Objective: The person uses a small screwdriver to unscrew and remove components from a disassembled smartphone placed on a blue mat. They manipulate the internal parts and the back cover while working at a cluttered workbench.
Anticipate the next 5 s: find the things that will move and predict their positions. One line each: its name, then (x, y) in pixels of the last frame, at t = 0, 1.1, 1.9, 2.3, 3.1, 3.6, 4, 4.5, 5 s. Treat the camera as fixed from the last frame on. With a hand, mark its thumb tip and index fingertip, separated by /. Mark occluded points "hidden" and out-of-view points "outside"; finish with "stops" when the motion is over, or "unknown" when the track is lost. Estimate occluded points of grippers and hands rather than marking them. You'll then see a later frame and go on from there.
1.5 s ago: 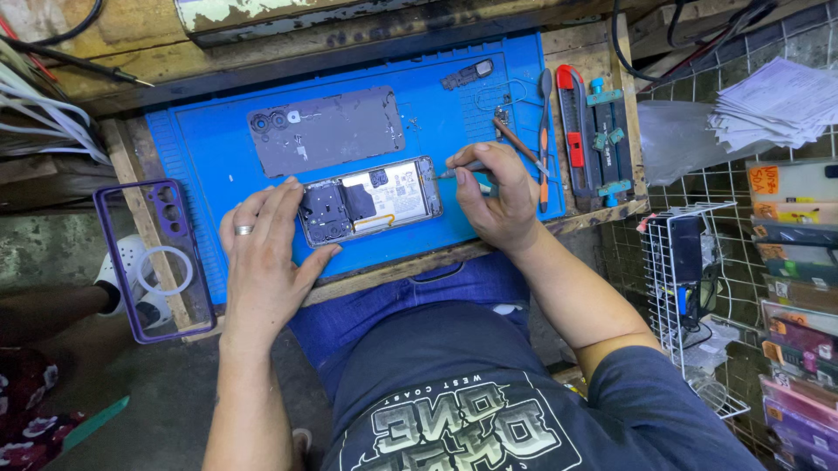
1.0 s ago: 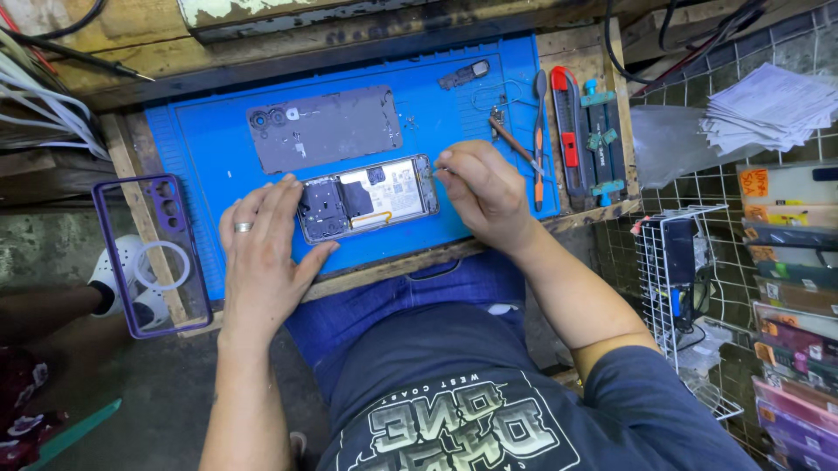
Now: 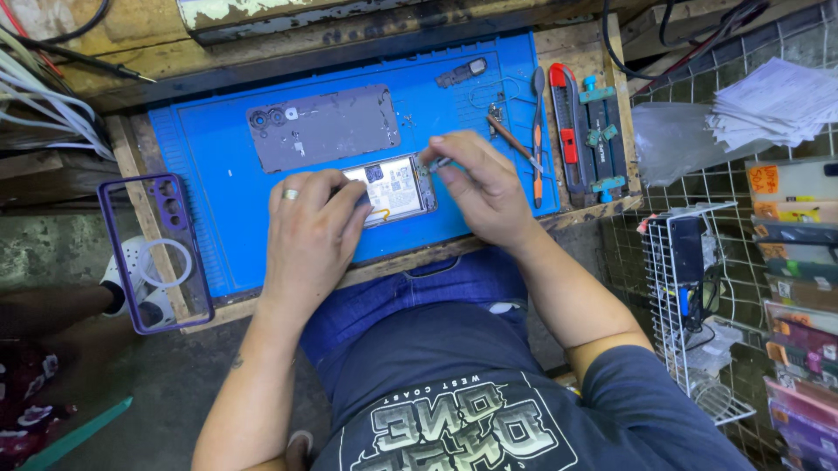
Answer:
small gray metal screwdriver: (441, 162) (446, 162) (479, 156) (479, 152) (448, 172) (439, 174) stops
left hand: (367, 210)/(360, 187) (412, 181)/(415, 167) (423, 173)/(416, 168) (395, 142)/(387, 136) (346, 155)/(338, 143) (347, 171)/(337, 152) (342, 169)/(332, 152) (338, 165)/(327, 149) (321, 161)/(312, 144)
right hand: (441, 174)/(435, 146) (441, 165)/(445, 132) (473, 161)/(508, 123) (479, 154)/(514, 115) (444, 176)/(460, 143) (439, 178)/(445, 156) (442, 177)/(447, 155) (430, 185)/(430, 166) (428, 173)/(435, 155)

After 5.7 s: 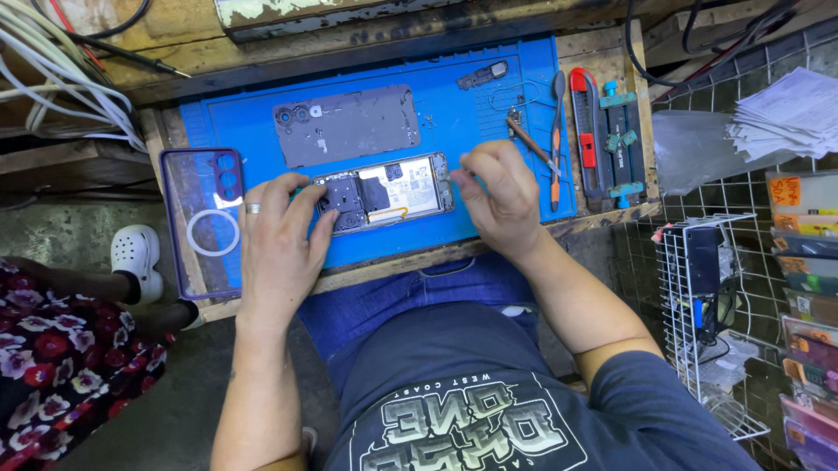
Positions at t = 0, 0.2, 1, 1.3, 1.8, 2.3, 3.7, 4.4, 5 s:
left hand: (333, 216)/(319, 189) (332, 215)/(315, 186) (299, 139)/(310, 113) (298, 142)/(310, 112) (290, 141)/(306, 115) (273, 150)/(282, 123) (317, 164)/(314, 170) (328, 143)/(316, 150) (387, 137)/(381, 138)
right hand: (450, 173)/(464, 152) (447, 186)/(460, 159) (447, 192)/(454, 168) (449, 186)/(448, 165) (448, 183)/(452, 164) (439, 195)/(444, 171) (452, 189)/(458, 160) stops

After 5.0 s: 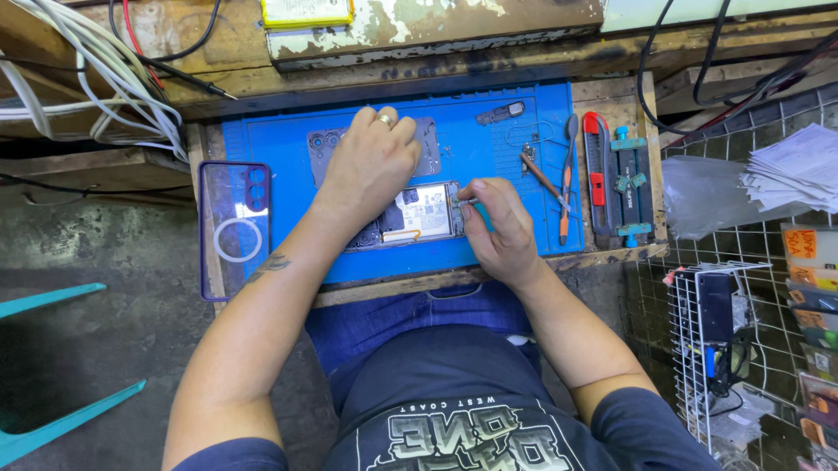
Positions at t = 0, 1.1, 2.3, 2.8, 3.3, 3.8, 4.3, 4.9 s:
small gray metal screwdriver: (469, 199) (465, 203) (475, 203) (472, 202) (477, 204) (482, 204) (502, 211) (457, 149)
left hand: (408, 160)/(402, 161) (403, 180)/(397, 141) (366, 156)/(364, 148) (420, 140)/(418, 140) (429, 137)/(426, 137) (421, 117)/(407, 123) (418, 130)/(405, 133) (355, 90)/(342, 95)
right hand: (465, 208)/(475, 181) (468, 209)/(468, 185) (467, 206)/(479, 185) (466, 207)/(477, 183) (469, 210)/(481, 186) (477, 209)/(490, 183) (493, 208)/(485, 179) (443, 128)/(445, 90)

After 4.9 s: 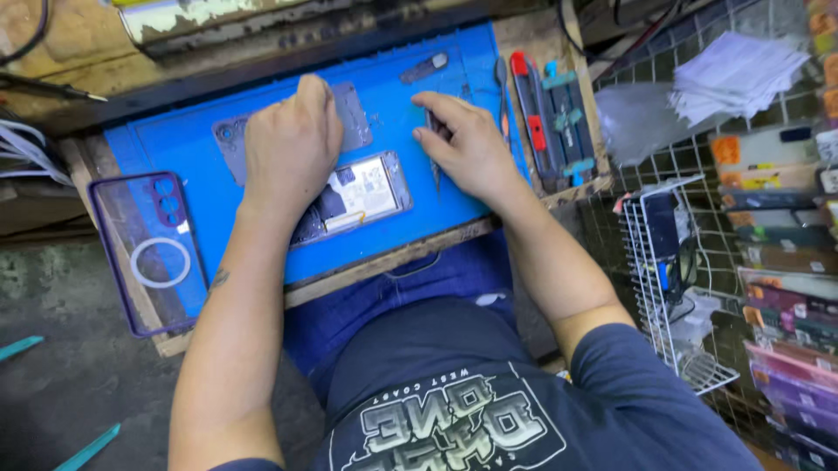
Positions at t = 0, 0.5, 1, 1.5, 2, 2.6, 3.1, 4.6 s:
small gray metal screwdriver: (435, 147) (473, 147) (486, 129) (491, 132) (484, 150) hidden hidden hidden
left hand: (333, 95)/(320, 100) (401, 163)/(404, 127) (424, 175)/(419, 168) (435, 147)/(441, 140) (399, 179)/(388, 132) stops
right hand: (419, 128)/(419, 91) (474, 123)/(485, 94) (497, 107)/(514, 79) (501, 113)/(519, 85) (474, 142)/(472, 133) (416, 132)/(416, 125) (412, 130)/(419, 129) (419, 137)/(429, 134)

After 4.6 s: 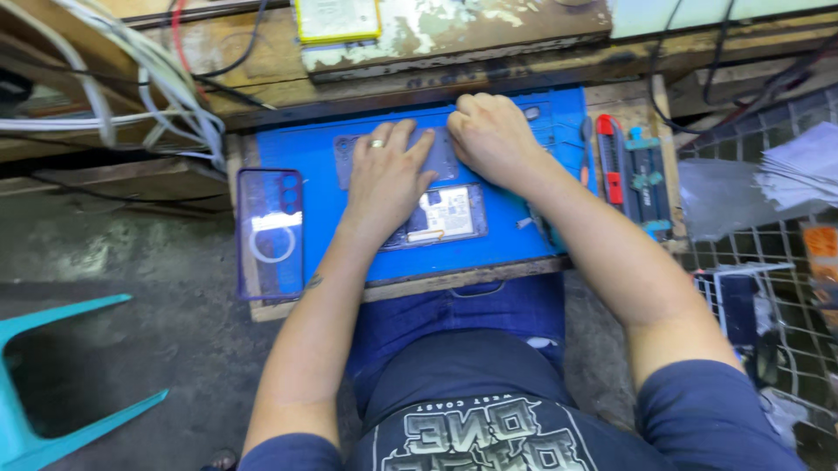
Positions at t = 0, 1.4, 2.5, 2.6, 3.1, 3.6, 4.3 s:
left hand: (434, 182)/(432, 135) (423, 188)/(418, 141) stops
right hand: (455, 140)/(465, 137) (481, 186)/(485, 181) (439, 151)/(441, 145) (440, 150)/(440, 143) (436, 157)/(437, 153) (436, 158)/(438, 155) (439, 164)/(439, 158)

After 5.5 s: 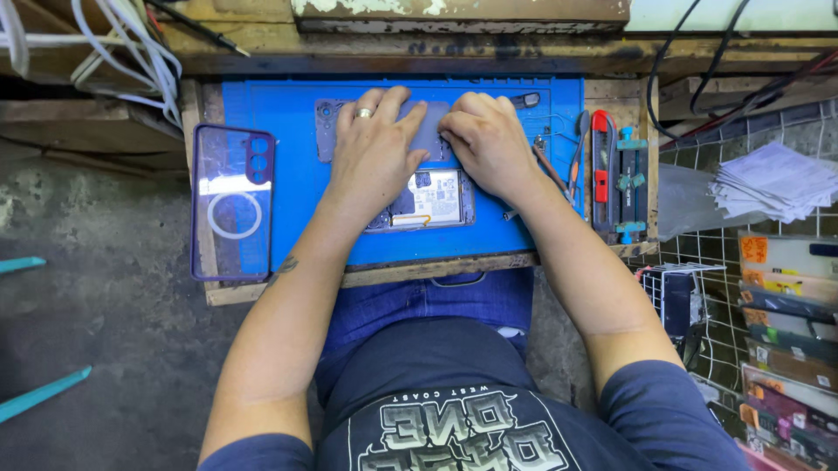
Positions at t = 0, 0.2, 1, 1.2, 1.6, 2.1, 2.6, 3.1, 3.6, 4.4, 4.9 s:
right hand: (445, 140)/(444, 136) (443, 149)/(444, 145) (444, 158)/(446, 151) (445, 153)/(446, 145) (445, 163)/(447, 156) (445, 163)/(443, 155) (445, 157)/(444, 150) (447, 167)/(445, 161) (450, 156)/(450, 148) (451, 154)/(452, 146) (449, 163)/(446, 156)

